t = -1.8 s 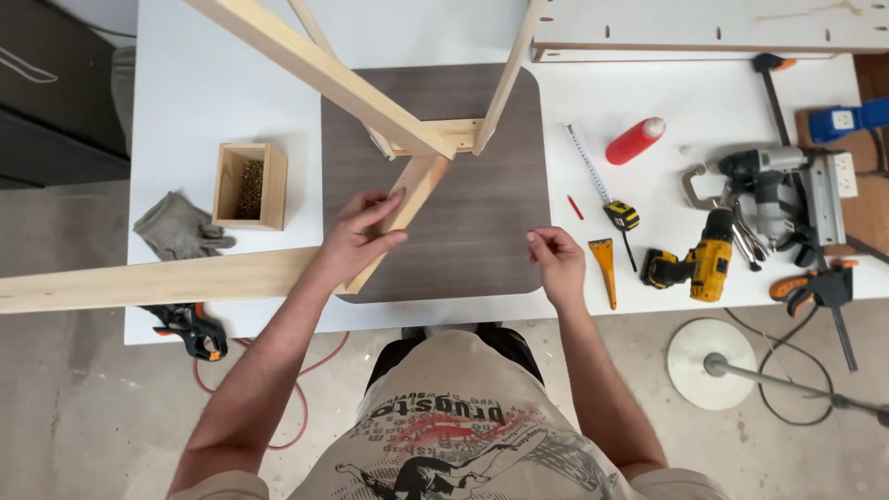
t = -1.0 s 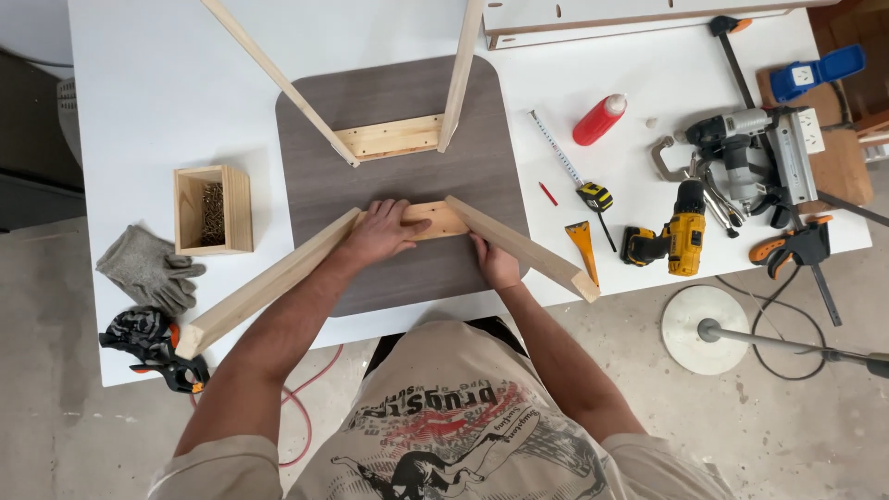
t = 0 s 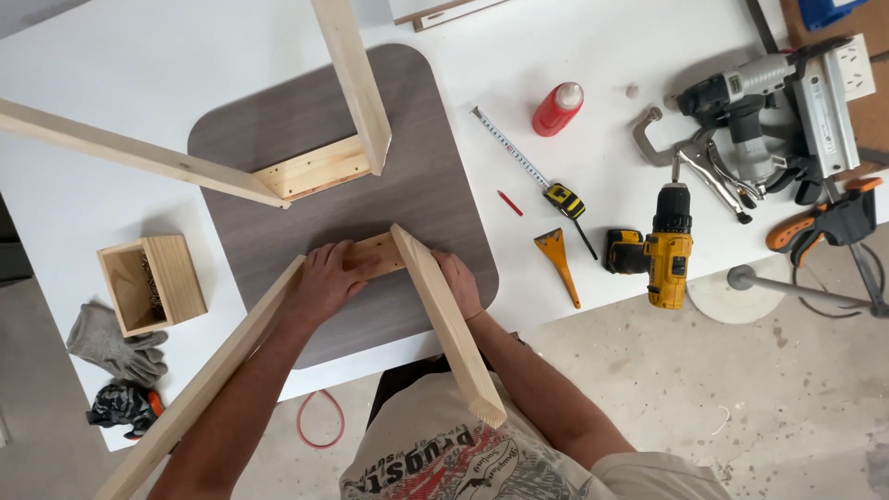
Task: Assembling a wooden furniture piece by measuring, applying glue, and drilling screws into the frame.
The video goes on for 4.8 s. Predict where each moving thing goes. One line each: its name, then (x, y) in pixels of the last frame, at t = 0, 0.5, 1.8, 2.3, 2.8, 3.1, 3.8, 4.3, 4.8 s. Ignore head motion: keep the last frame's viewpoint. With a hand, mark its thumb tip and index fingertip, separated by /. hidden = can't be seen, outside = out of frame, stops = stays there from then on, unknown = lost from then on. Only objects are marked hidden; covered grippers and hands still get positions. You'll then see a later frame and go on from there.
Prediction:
left hand: (367, 281)/(379, 265) (368, 281)/(381, 263) (370, 281)/(380, 262) (368, 282)/(380, 259) (324, 319)/(314, 320) (302, 301)/(292, 304) (312, 292)/(301, 298) (310, 294)/(298, 299) (309, 295)/(293, 300)
right hand: (431, 273)/(431, 253) (429, 275)/(432, 252) (431, 266)/(432, 253) (426, 263)/(428, 251) (422, 260)/(438, 265) (423, 259)/(440, 262) (430, 257)/(444, 258) stops

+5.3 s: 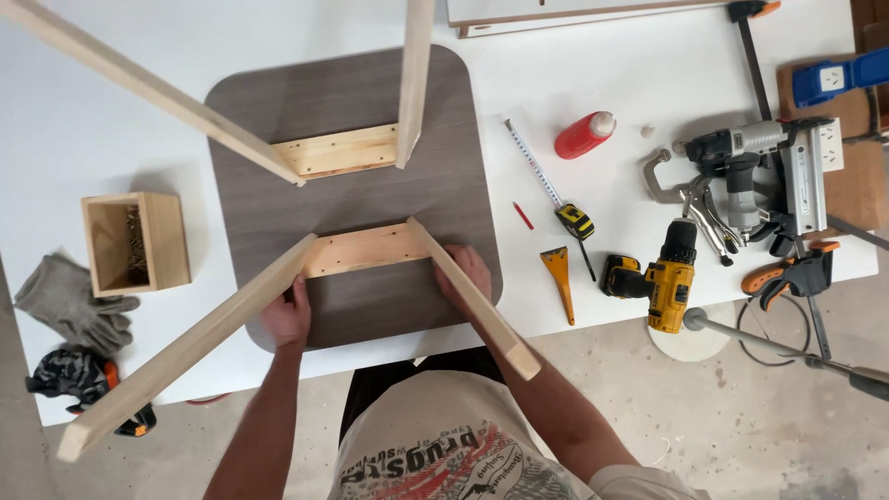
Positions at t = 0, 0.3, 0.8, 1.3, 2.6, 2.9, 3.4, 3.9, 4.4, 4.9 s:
wooden two-leg frame with crosspiece: (365, 249) (364, 248) (365, 250) (368, 249) (353, 254) (351, 254) (348, 254) (350, 259) (369, 251) (372, 248)
left hand: (304, 278)/(285, 278) (303, 277)/(284, 280) (306, 276)/(286, 280) (315, 281)/(289, 280) (372, 301)/(346, 267) (370, 300)/(344, 267) (366, 298)/(342, 265) (359, 296)/(343, 271) (307, 291)/(293, 297) (310, 273)/(291, 273)
right hand: (437, 266)/(446, 253) (443, 265)/(446, 249) (443, 265)/(447, 250) (435, 269)/(452, 256) (343, 218)/(347, 200) (342, 219)/(348, 199) (341, 219)/(349, 198) (341, 220)/(346, 202) (452, 278)/(465, 277) (438, 262)/(451, 255)

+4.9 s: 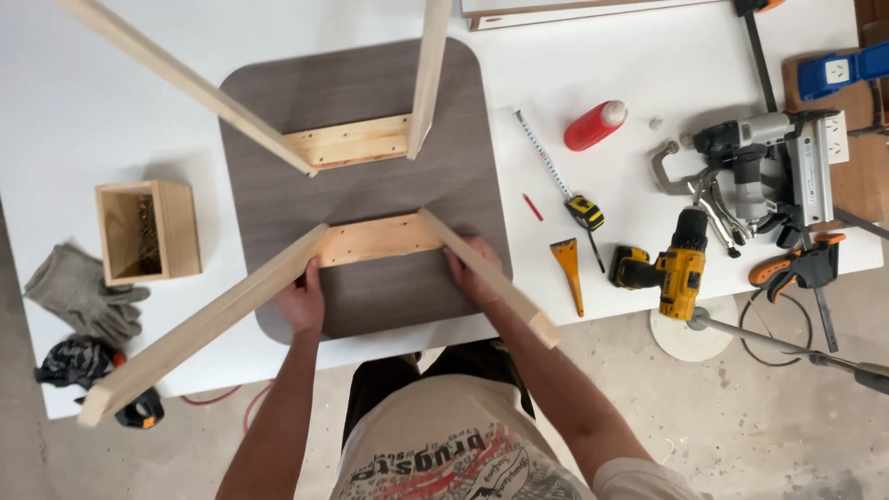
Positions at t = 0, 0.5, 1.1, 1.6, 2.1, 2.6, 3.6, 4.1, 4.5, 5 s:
left hand: (317, 263)/(297, 264) (318, 255)/(301, 259) (319, 254)/(304, 260) (315, 263)/(300, 265) (326, 264)/(308, 260) (331, 262)/(316, 257) (325, 262)/(307, 261) (331, 254)/(307, 254) stops
right hand: (446, 252)/(458, 245) (449, 258)/(453, 245) (446, 261)/(452, 248) (451, 253)/(458, 245) (447, 243)/(467, 254) (456, 239)/(476, 246) (448, 245)/(469, 243) (454, 260)/(459, 244) stops

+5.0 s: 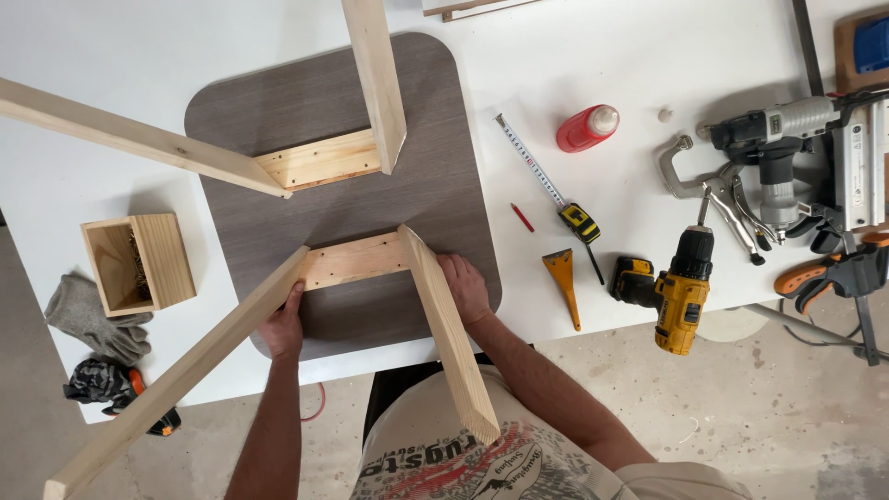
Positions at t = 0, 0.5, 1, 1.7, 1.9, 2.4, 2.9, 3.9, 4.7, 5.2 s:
left hand: (304, 283)/(282, 281) (304, 283)/(282, 283) (299, 299)/(283, 291) (305, 291)/(297, 288) (306, 291)/(297, 288) (339, 329)/(328, 315) (362, 307)/(335, 280) (356, 307)/(331, 284) (361, 307)/(338, 283) (322, 367)/(319, 355)
right hand: (432, 276)/(439, 261) (434, 274)/(440, 260) (422, 277)/(444, 267) (433, 261)/(455, 270) (434, 260)/(455, 269) (407, 297)/(417, 296) (340, 238)/(343, 218) (312, 227)/(325, 226) (286, 235)/(305, 234) (443, 327)/(448, 330)

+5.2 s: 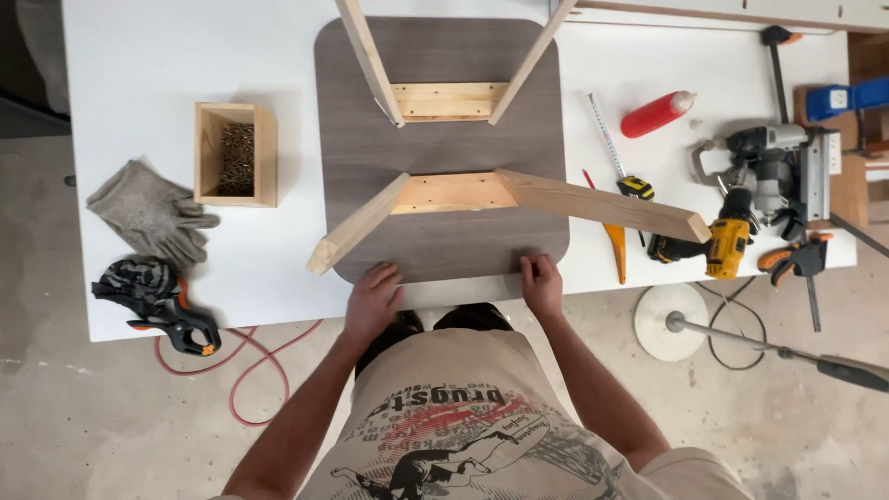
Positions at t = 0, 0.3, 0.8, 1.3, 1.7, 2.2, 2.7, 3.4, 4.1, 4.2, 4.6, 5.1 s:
yellow cordless drill: (721, 240) (721, 240) (728, 238) (684, 249) (604, 237) (596, 238) (584, 240) stops
wooden box of screws: (235, 156) (235, 156) (235, 156) (235, 156) (235, 156) (236, 156) (279, 219) (289, 229) stops
left hand: (404, 286)/(403, 274) (399, 264)/(393, 258) (399, 259)/(393, 257) (399, 265)/(394, 264) (405, 271)/(400, 263) (277, 215)/(265, 198) (308, 268)/(298, 258) (301, 301)/(284, 293) (244, 270)/(259, 251) (250, 258)/(272, 238) (260, 253)/(276, 236) (270, 254)/(276, 239)
right hand: (522, 259)/(525, 263) (596, 252)/(595, 259) (678, 242)/(710, 246) (644, 247)/(647, 239) (576, 236)/(580, 228) (572, 261)/(594, 249) (419, 296)/(418, 290) (298, 255)/(283, 249) (277, 252)/(271, 244) (280, 255)/(273, 247) (283, 248)/(278, 240) (275, 252)/(269, 248)

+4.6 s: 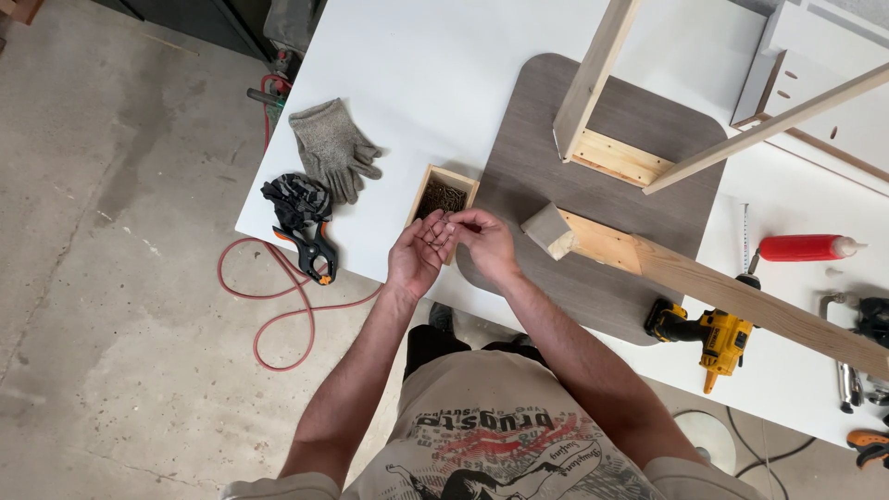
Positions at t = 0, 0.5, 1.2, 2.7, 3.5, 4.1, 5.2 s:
wooden two-leg frame with crosspiece: (603, 244) (603, 244) (603, 244) (603, 244) (603, 244) (603, 244) (585, 233)
yellow cordless drill: (717, 335) (717, 335) (717, 335) (786, 413) (773, 407) (753, 404) (715, 270)
small bunch of screws: (443, 228) (439, 231) (426, 248) (612, 300) (631, 307) (620, 313) hidden
left hand: (420, 221)/(438, 213) (428, 225)/(437, 215) (424, 234)/(424, 231) (624, 293)/(621, 288) (636, 303)/(637, 294) (621, 316)/(625, 311) (617, 259)/(629, 260)
right hand: (449, 225)/(449, 217) (444, 226)/(441, 220) (452, 221)/(449, 213) (726, 393)/(719, 408) (704, 395)/(706, 404) (692, 403)/(692, 403) (681, 284)/(687, 290)

